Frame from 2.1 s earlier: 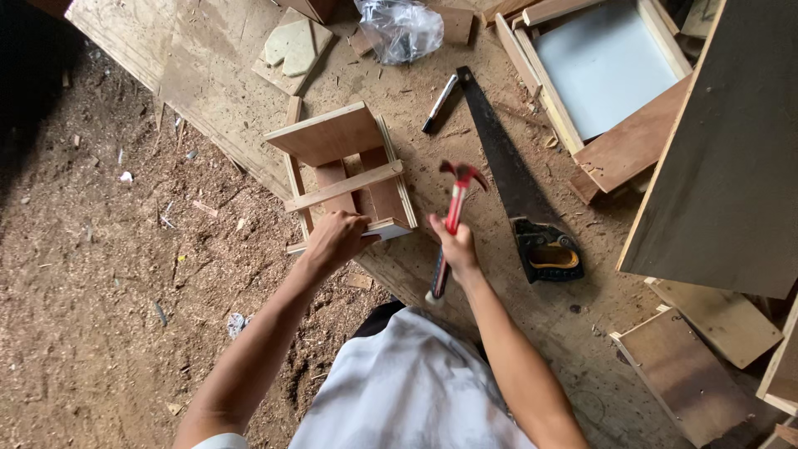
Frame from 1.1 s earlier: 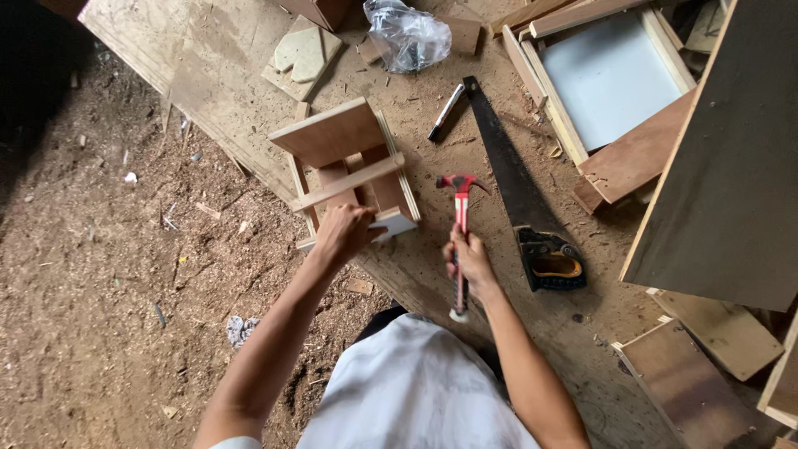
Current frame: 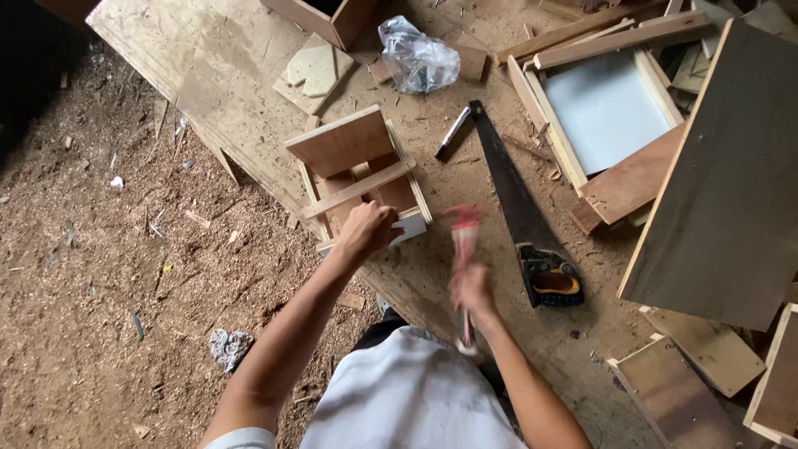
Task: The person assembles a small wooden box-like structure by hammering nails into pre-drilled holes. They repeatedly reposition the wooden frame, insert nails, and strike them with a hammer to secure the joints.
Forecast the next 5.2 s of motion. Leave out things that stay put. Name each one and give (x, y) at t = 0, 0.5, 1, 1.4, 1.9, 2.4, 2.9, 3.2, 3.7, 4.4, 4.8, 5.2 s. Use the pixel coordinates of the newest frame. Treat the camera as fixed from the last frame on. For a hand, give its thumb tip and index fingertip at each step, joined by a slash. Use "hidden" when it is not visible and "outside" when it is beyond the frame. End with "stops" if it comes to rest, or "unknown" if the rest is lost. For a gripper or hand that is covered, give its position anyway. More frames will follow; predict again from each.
small wooden box frame with white panel: (359, 183) (350, 185) (367, 176) (368, 168) (362, 171) (370, 165) (437, 142) (453, 154) (452, 156) (455, 161) (429, 158) (415, 166)
red claw hammer: (465, 272) (479, 263) (530, 249) (510, 253) (491, 260) (504, 269) (532, 248) (538, 267) (518, 266) (521, 276) (534, 271) (529, 271)
left hand: (402, 223)/(385, 226) (267, 231)/(269, 211) (370, 228)/(360, 225) (367, 222)/(360, 218) (354, 217)/(308, 183) (437, 193)/(411, 199) (425, 194)/(425, 189) (454, 222)/(457, 210) (453, 228)/(455, 217) (444, 231)/(445, 218) (404, 202)/(401, 188) (400, 233)/(407, 208)
right hand: (473, 248)/(465, 268) (477, 252)/(471, 265) (539, 230)/(521, 247) (518, 235)/(503, 250) (490, 239)/(485, 259) (496, 254)/(498, 269) (525, 241)/(517, 255) (527, 259)/(524, 275) (507, 254)/(512, 276) (509, 266)/(512, 280) (530, 263)/(523, 279) (521, 260)/(521, 276)

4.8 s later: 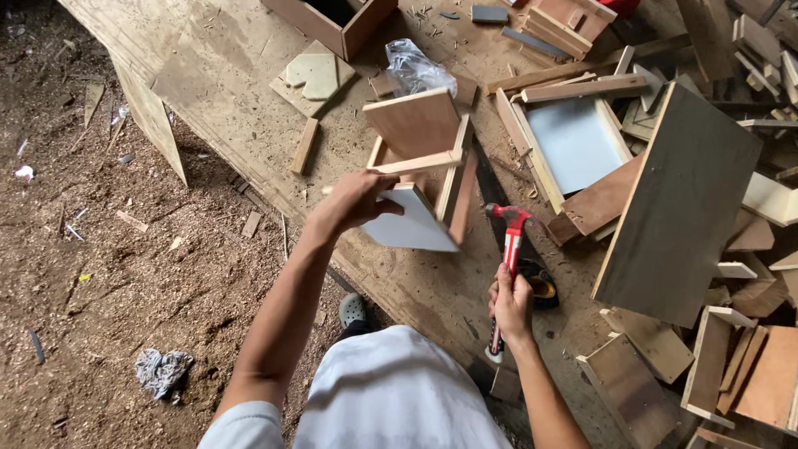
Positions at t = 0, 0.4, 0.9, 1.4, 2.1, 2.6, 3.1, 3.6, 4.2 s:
small wooden box frame with white panel: (419, 171) (400, 178) (394, 175) (376, 173) stops
red claw hammer: (506, 274) (500, 276) (492, 269) (482, 270) (436, 264) (429, 254) (440, 253) (427, 262) (435, 245)
left hand: (396, 208)/(393, 195) (384, 238)/(391, 215) (461, 248)/(449, 239) (380, 218)/(400, 219) (367, 208)/(376, 210) (362, 207)/(368, 220) (369, 207)/(372, 214) stops
right hand: (505, 267)/(496, 282) (494, 266)/(492, 280) (484, 264)/(485, 278) (471, 266)/(474, 277) (428, 261)/(435, 276) (421, 253)/(432, 261) (430, 258)/(434, 258) (420, 257)/(422, 259) (428, 250)/(428, 257)

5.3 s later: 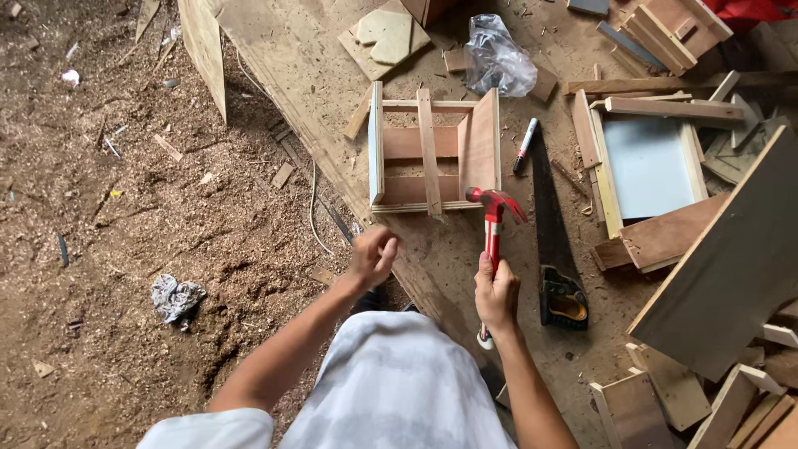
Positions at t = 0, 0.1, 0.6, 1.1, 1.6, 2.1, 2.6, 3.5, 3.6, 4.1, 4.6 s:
small wooden box frame with white panel: (433, 150) (433, 150) (469, 147) (483, 144) (479, 149) (466, 153) (502, 148) (506, 164) (506, 165) (501, 165) (496, 152)
red claw hammer: (490, 259) (487, 262) (511, 280) (506, 290) (508, 284) (513, 299) (548, 300) (587, 280) (536, 279) (546, 293) (505, 290)
left hand: (398, 237)/(400, 239) (401, 234)/(394, 193) (447, 221)/(447, 181) (497, 213)/(461, 197) (501, 218)/(463, 209) (461, 208)/(454, 199) (481, 175)/(481, 167) (469, 214)/(470, 207) (467, 214)/(472, 206) (460, 221)/(464, 210) (476, 226)/(456, 190)
right hand: (482, 255)/(481, 274) (479, 257)/(479, 275) (509, 268)/(494, 281) (506, 273)/(482, 285) (492, 269)/(474, 284) (501, 281)/(483, 290) (529, 284)/(513, 296) (546, 278)/(530, 286) (516, 269)/(510, 284) (517, 283)/(512, 289) (479, 285)/(490, 282)

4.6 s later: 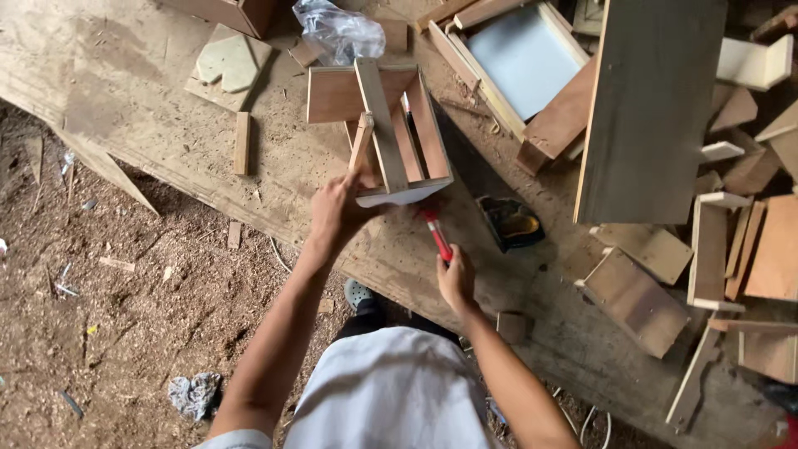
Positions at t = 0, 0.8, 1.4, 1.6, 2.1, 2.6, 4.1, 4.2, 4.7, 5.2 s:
small wooden box frame with white panel: (382, 131) (336, 134) (382, 131) (363, 132) (363, 132) (363, 132) (363, 132) (363, 132) (360, 151) (356, 153)
red claw hammer: (446, 256) (462, 267) (462, 267) (462, 267) (462, 267) (462, 267) (462, 267) (462, 267) (457, 273) (465, 268)
small metal nail: hidden hidden hidden hidden hidden hidden (427, 167) (426, 163) (402, 178) (398, 181)
left hand: (391, 209)/(361, 183) (369, 193)/(353, 199) (362, 106)/(359, 111) (323, 47)/(325, 53) (338, 110)/(337, 114) (325, 112)/(328, 112) (428, 174)/(429, 164) (427, 171)/(428, 162) (398, 179)/(398, 174) (397, 180)/(397, 174)
right hand: (438, 255)/(447, 249) (434, 171)/(434, 167) (410, 115)/(408, 114) (388, 112)/(386, 109) (352, 98)/(347, 95) (353, 111)/(356, 103) (437, 170)/(435, 167) (437, 169)/(434, 167) (431, 246)/(442, 230) (441, 247)/(445, 242)

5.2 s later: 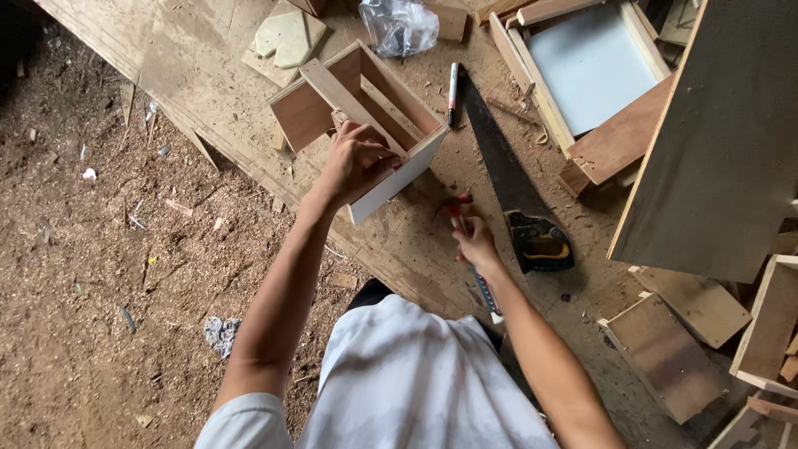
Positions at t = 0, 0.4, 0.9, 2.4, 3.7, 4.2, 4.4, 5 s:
red claw hammer: (474, 256) (487, 224) (472, 196) (467, 223) (465, 204) (479, 193) (452, 214) (491, 227)
left hand: (398, 159)/(399, 152) (401, 164)/(400, 158) (406, 172)/(405, 164) (409, 181)/(408, 165) (390, 169)/(402, 129) (389, 169)/(400, 133) (396, 176)/(384, 126) (409, 202)/(403, 192)
right hand: (455, 231)/(461, 226) (480, 203)/(476, 197) (462, 193)/(472, 198) (456, 210)/(459, 219) (460, 189)/(465, 194) (472, 190)/(470, 198) (446, 200)/(450, 206) (485, 207)/(486, 216)

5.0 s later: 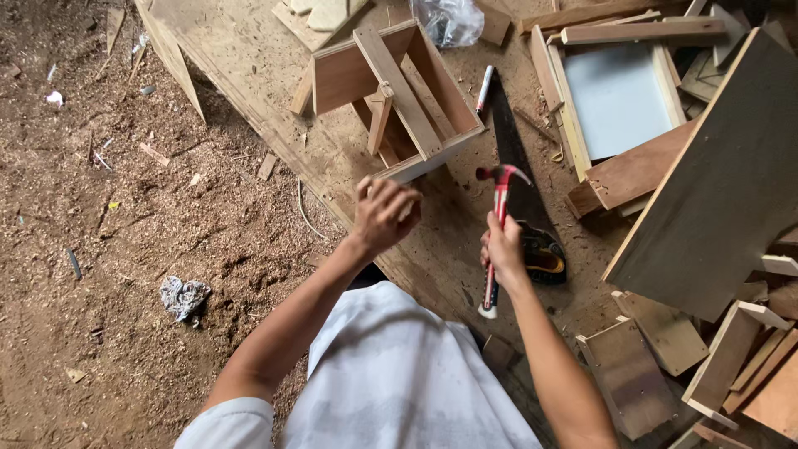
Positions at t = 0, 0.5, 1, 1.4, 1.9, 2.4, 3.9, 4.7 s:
red claw hammer: (496, 234) (472, 262) (470, 256) (471, 248) (472, 236) (473, 237) (477, 194) (474, 206)
small metal nail: hidden (393, 206) (416, 185) (446, 158) (430, 148) stops
left hand: (422, 197)/(418, 187) (386, 218)/(384, 212) (396, 205)/(397, 206) (435, 185)/(446, 172) (423, 148)/(426, 145) (425, 151)/(426, 151) stops
right hand: (491, 215)/(490, 225) (463, 243)/(465, 250) (459, 240)/(463, 247) (461, 231)/(462, 235) (459, 221)/(463, 225) (458, 222)/(461, 228) (468, 192)/(473, 207) (465, 198)/(465, 211)

